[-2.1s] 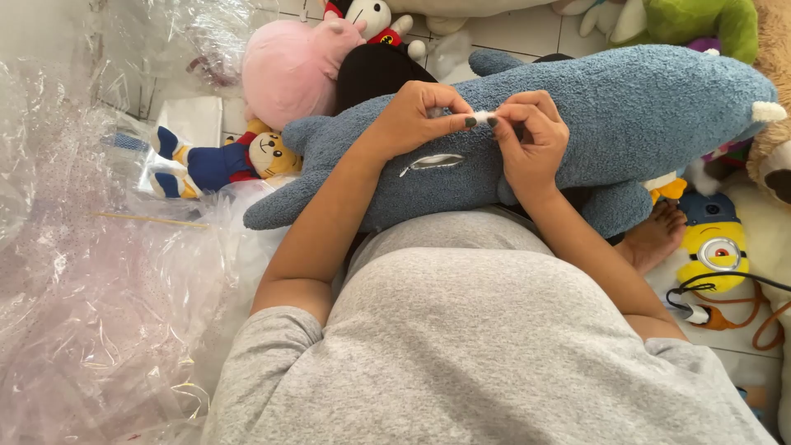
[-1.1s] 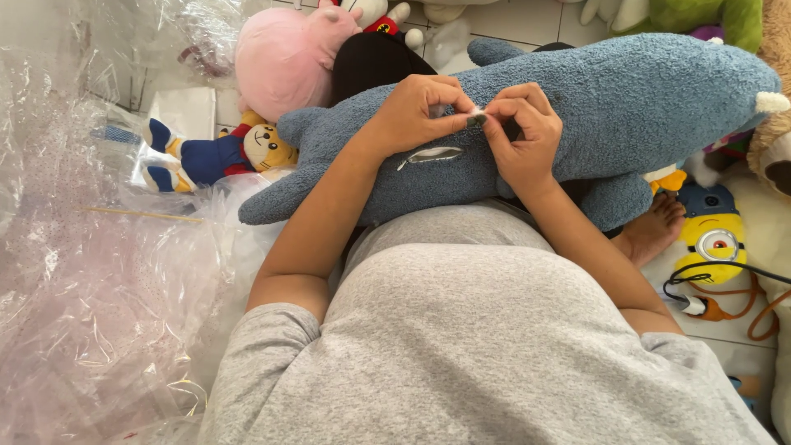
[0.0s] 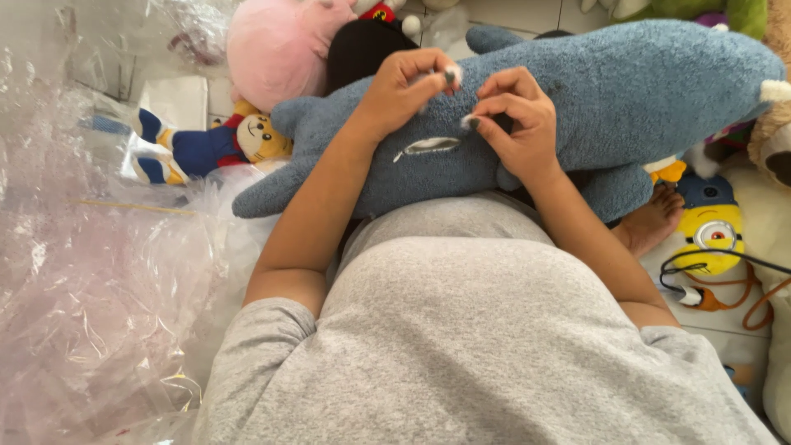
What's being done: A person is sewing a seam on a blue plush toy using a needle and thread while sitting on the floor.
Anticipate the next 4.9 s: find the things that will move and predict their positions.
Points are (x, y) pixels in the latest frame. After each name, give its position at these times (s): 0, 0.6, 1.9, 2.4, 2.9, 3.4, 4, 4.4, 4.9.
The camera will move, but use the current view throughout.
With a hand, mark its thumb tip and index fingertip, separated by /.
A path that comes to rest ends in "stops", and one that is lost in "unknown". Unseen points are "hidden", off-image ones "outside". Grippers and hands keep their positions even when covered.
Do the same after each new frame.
white stuffing fiber wad: (454, 75) (437, 66) (434, 59) (435, 59) (462, 101) (466, 106) (454, 80) (464, 109) (464, 116)
left hand: (447, 80)/(456, 90) (434, 72)/(429, 87) (428, 61)/(428, 78) (429, 62)/(428, 81) (452, 102)/(469, 110) (459, 104)/(469, 112) (456, 76)/(460, 74) (463, 108)/(458, 93) (466, 106)/(453, 93)
right hand: (469, 114)/(472, 115) (433, 135)/(449, 99) (423, 199)/(421, 142) (433, 198)/(416, 146) (459, 126)/(474, 102) (466, 103)/(472, 104) (463, 119)/(465, 123) (466, 113)/(472, 89) (465, 115)/(475, 116)

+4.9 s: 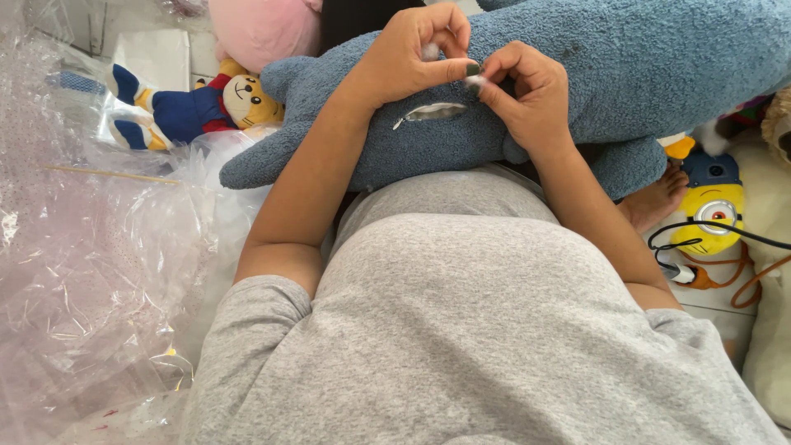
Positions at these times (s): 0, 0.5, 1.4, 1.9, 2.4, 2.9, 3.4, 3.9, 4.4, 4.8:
white stuffing fiber wad: (473, 79) (477, 78) (482, 64) (476, 66) (475, 68) (469, 79) (486, 68) (477, 73) (483, 71) (488, 65)
left hand: (477, 67)/(463, 52) (469, 75)/(489, 60) (479, 64)/(473, 63) (477, 67)/(477, 67) (471, 59)/(475, 62) (468, 78)/(476, 38) (483, 66)/(480, 84) (466, 71)/(472, 71) (475, 69)/(475, 68) (477, 71)/(489, 63)
right hand: (475, 78)/(485, 79) (473, 79)/(485, 83) (491, 61)/(494, 68) (479, 67)/(480, 73) (475, 68)/(480, 75) (466, 76)/(480, 77) (489, 64)/(499, 73) (477, 69)/(484, 72) (487, 63)/(492, 68) (485, 61)/(492, 69)

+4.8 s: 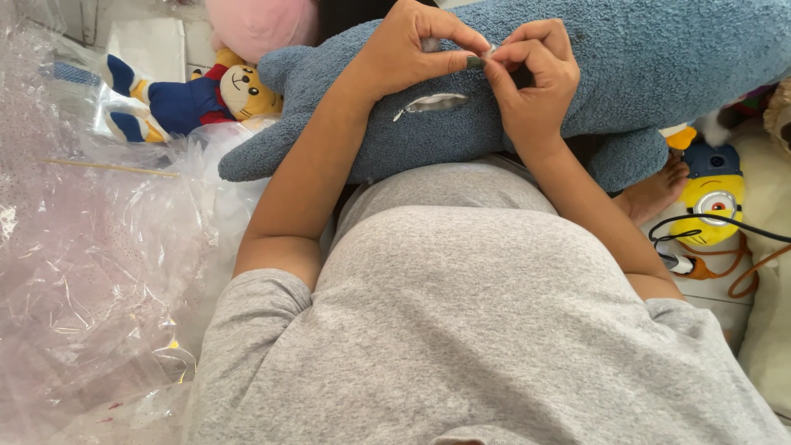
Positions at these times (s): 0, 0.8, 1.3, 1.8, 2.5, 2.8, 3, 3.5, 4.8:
white stuffing fiber wad: (487, 53) (437, 45) (440, 46) (424, 27) (409, 30) (419, 15) (449, 22) (410, 61) (471, 58)
left hand: (476, 59)/(488, 51) (474, 65)/(474, 35) (480, 66)/(472, 50) (463, 20)/(417, 35) outside/(397, 4) (408, 18)/outside (438, 39)/(445, 18) (414, 66)/(414, 53) (470, 61)/(469, 48)
right hand: (484, 49)/(491, 57) (471, 60)/(488, 59) (483, 67)/(491, 75) (463, 85)/(471, 86) (418, 166)/(428, 116) (453, 111)/(456, 110) (479, 59)/(482, 26) (471, 58)/(476, 41) (474, 57)/(478, 45)

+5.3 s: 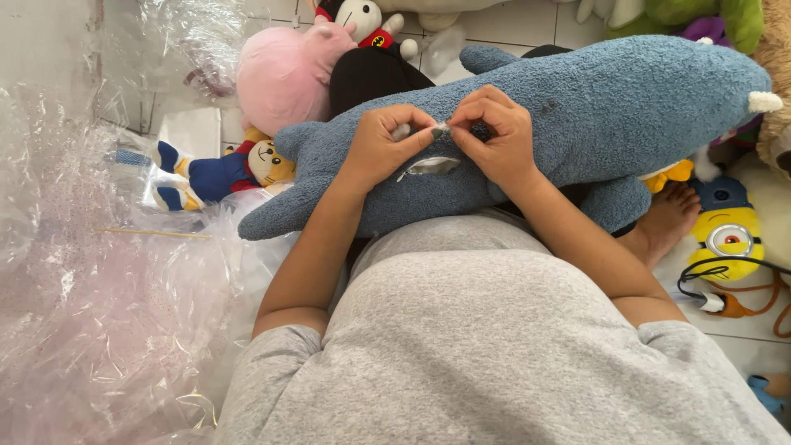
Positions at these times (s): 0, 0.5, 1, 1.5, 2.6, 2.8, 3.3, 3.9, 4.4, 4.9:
white stuffing fiber wad: (441, 129) (436, 131) (435, 128) (438, 122) (446, 127) (432, 137) (424, 139) (432, 139) (432, 143) (390, 111)
left hand: (437, 132)/(439, 130) (432, 136)/(437, 132) (435, 131)/(437, 128) (436, 127)/(439, 115) (429, 138)/(433, 131) (430, 134)/(439, 128) (426, 144)/(432, 106) (430, 136)/(439, 130) (426, 148)/(433, 135) (392, 91)/(410, 104)
right hand: (447, 122)/(451, 122) (444, 129)/(442, 128) (443, 126)/(441, 122) (442, 121)/(447, 124) (450, 121)/(453, 122) (434, 135)/(439, 138) (434, 141)/(433, 135) (436, 140)/(440, 140) (433, 142)/(438, 136) (446, 168)/(446, 165)

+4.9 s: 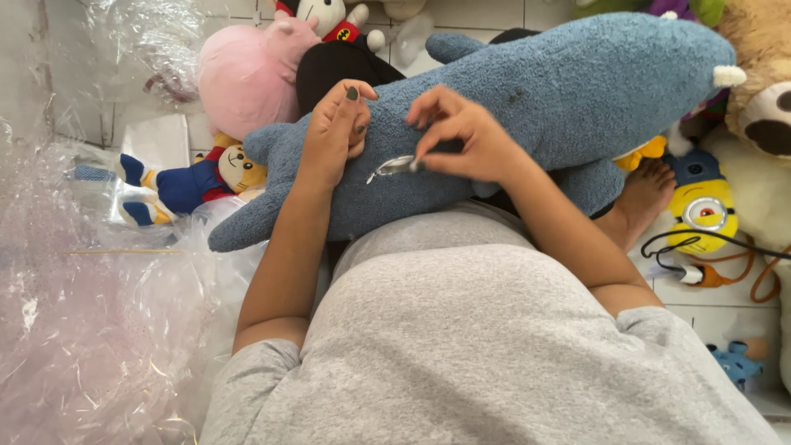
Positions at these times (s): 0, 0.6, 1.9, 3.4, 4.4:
white stuffing fiber wad: (355, 109) (354, 114) (384, 132) (393, 127) (394, 126)
left hand: (355, 88)/(375, 100) (372, 101)/(379, 101) (397, 118)/(404, 98) (392, 119)/(398, 115) (382, 117)/(389, 109)
right hand: (417, 163)/(416, 160) (385, 150)/(409, 125) (395, 143)/(400, 131) (405, 146)/(399, 141) (411, 140)/(412, 141)

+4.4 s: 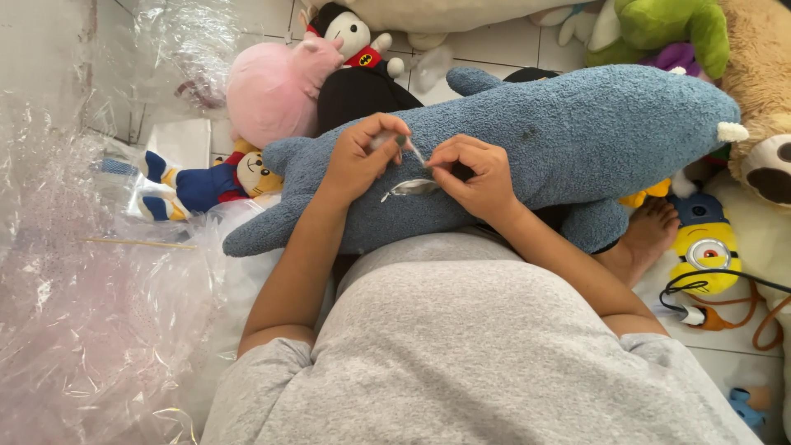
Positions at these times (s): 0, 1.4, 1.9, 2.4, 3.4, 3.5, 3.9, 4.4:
white stuffing fiber wad: (413, 150) (426, 156) (426, 157) (432, 152) (423, 162) stops
left hand: (402, 140)/(409, 133) (420, 159)/(423, 141) (424, 159)/(424, 149) (427, 165)/(431, 157) (422, 165)/(422, 158) (423, 164)/(423, 157) (419, 159)/(420, 152) (422, 162)/(423, 130)
right hand: (428, 164)/(429, 164) (426, 159)/(431, 153) (428, 160)/(430, 156) (440, 150)/(442, 152) (426, 164)/(426, 159) (427, 161)/(426, 159) (425, 163)/(423, 164) (425, 160)/(424, 157)

